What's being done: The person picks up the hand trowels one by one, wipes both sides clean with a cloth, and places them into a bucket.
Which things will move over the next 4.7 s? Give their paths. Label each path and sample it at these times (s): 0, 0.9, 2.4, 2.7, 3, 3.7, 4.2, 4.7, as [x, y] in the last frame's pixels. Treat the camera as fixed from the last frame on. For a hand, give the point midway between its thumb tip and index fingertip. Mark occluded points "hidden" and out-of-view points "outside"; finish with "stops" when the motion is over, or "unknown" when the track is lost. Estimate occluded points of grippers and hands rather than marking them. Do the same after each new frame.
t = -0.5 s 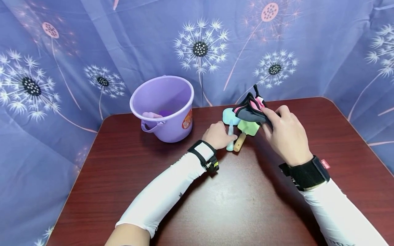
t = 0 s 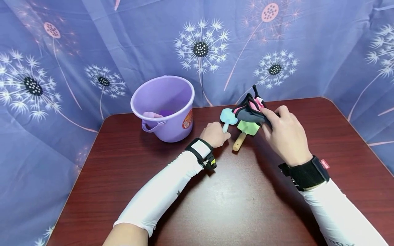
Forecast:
light blue hand trowel with pale handle: [226, 126] [215, 121] [202, 148] [204, 146] [206, 143] [210, 145] [206, 146] [200, 148]
folded pink and gray cloth: [252, 110] [248, 107] [221, 133] [225, 129] [231, 124] [232, 127] [222, 131] [217, 137]
left hand: [227, 136] [211, 132] [194, 157] [194, 157] [195, 155] [204, 159] [203, 156] [201, 153]
right hand: [266, 115] [264, 113] [236, 133] [238, 131] [243, 128] [242, 137] [234, 141] [229, 145]

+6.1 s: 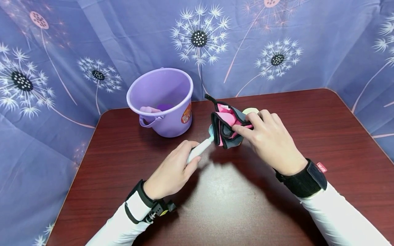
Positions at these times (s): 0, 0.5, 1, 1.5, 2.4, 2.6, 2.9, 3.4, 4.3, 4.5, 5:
light blue hand trowel with pale handle: [210, 140] [211, 139] [212, 140] [211, 142] [200, 151] [198, 152] [197, 152] [200, 150] [210, 142] stops
folded pink and gray cloth: [228, 125] [234, 120] [234, 119] [228, 125] [218, 134] [217, 137] [215, 139] [218, 138] [230, 124] [231, 122] [233, 119]
right hand: [241, 130] [247, 124] [245, 128] [238, 134] [230, 143] [230, 145] [231, 146] [235, 141] [243, 129] stops

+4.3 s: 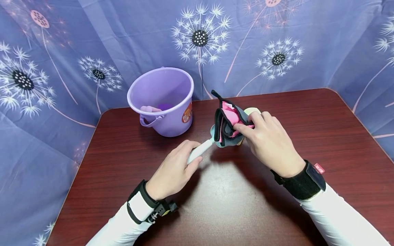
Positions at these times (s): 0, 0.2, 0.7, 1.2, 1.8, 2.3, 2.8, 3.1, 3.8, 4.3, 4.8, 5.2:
light blue hand trowel with pale handle: [211, 141] [211, 141] [212, 140] [210, 141] [205, 143] [197, 147] [198, 148] [200, 147] [208, 142] stops
folded pink and gray cloth: [230, 124] [232, 122] [234, 118] [231, 124] [226, 129] [217, 134] [216, 137] [218, 135] [230, 122] [235, 117] [238, 114] [238, 115]
right hand: [243, 128] [245, 128] [246, 127] [239, 136] [231, 142] [225, 147] [228, 143] [230, 138] [239, 127] [242, 126] [246, 124] [247, 125]

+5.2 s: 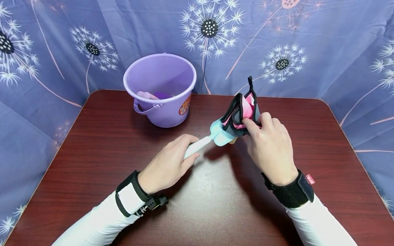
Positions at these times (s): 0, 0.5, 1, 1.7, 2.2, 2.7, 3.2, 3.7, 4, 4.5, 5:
light blue hand trowel with pale handle: [211, 137] [209, 139] [198, 136] [193, 128] [196, 134] [203, 139] [207, 139] [209, 137] [205, 134] [200, 134] [200, 128]
folded pink and gray cloth: [242, 114] [230, 123] [219, 130] [228, 124] [224, 122] [224, 119] [235, 113] [239, 111] [228, 118] [221, 120] [226, 116]
left hand: [201, 150] [200, 149] [196, 143] [189, 137] [192, 142] [195, 151] [198, 153] [199, 152] [197, 149] [194, 147] [193, 142]
right hand: [249, 125] [240, 133] [232, 140] [244, 134] [242, 131] [238, 129] [247, 122] [252, 122] [239, 130] [231, 134] [238, 128]

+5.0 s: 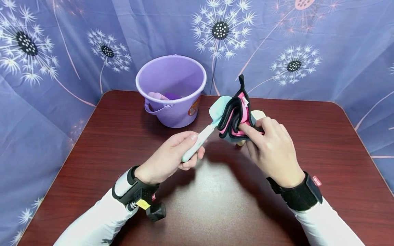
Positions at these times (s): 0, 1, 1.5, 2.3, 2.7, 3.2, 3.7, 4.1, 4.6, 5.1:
light blue hand trowel with pale handle: [210, 128] [216, 136] [215, 139] [207, 142] [205, 144] [213, 141] [215, 140] [213, 137] [210, 136] [208, 133]
folded pink and gray cloth: [236, 117] [250, 111] [242, 115] [229, 126] [227, 128] [239, 118] [245, 114] [241, 122] [232, 124] [230, 122]
left hand: [203, 142] [206, 151] [206, 152] [202, 152] [204, 151] [204, 152] [206, 153] [205, 151] [204, 150] [201, 146]
right hand: [248, 129] [262, 123] [253, 127] [239, 137] [239, 138] [252, 128] [257, 126] [248, 132] [239, 137] [241, 136]

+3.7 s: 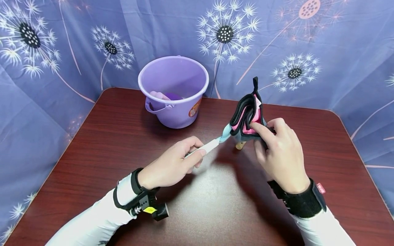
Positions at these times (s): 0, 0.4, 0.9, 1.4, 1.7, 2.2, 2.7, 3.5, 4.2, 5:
light blue hand trowel with pale handle: [217, 141] [215, 139] [212, 138] [210, 134] [211, 131] [217, 133] [222, 139] [222, 146] [220, 147] [215, 143]
folded pink and gray cloth: [247, 118] [242, 125] [234, 126] [232, 125] [232, 125] [249, 117] [257, 115] [254, 116] [241, 122] [236, 124]
left hand: [207, 154] [206, 153] [205, 151] [203, 147] [202, 146] [205, 149] [209, 156] [211, 161] [211, 160] [209, 154]
right hand: [258, 130] [249, 136] [241, 140] [243, 139] [243, 138] [256, 131] [266, 126] [264, 127] [253, 133] [245, 138]

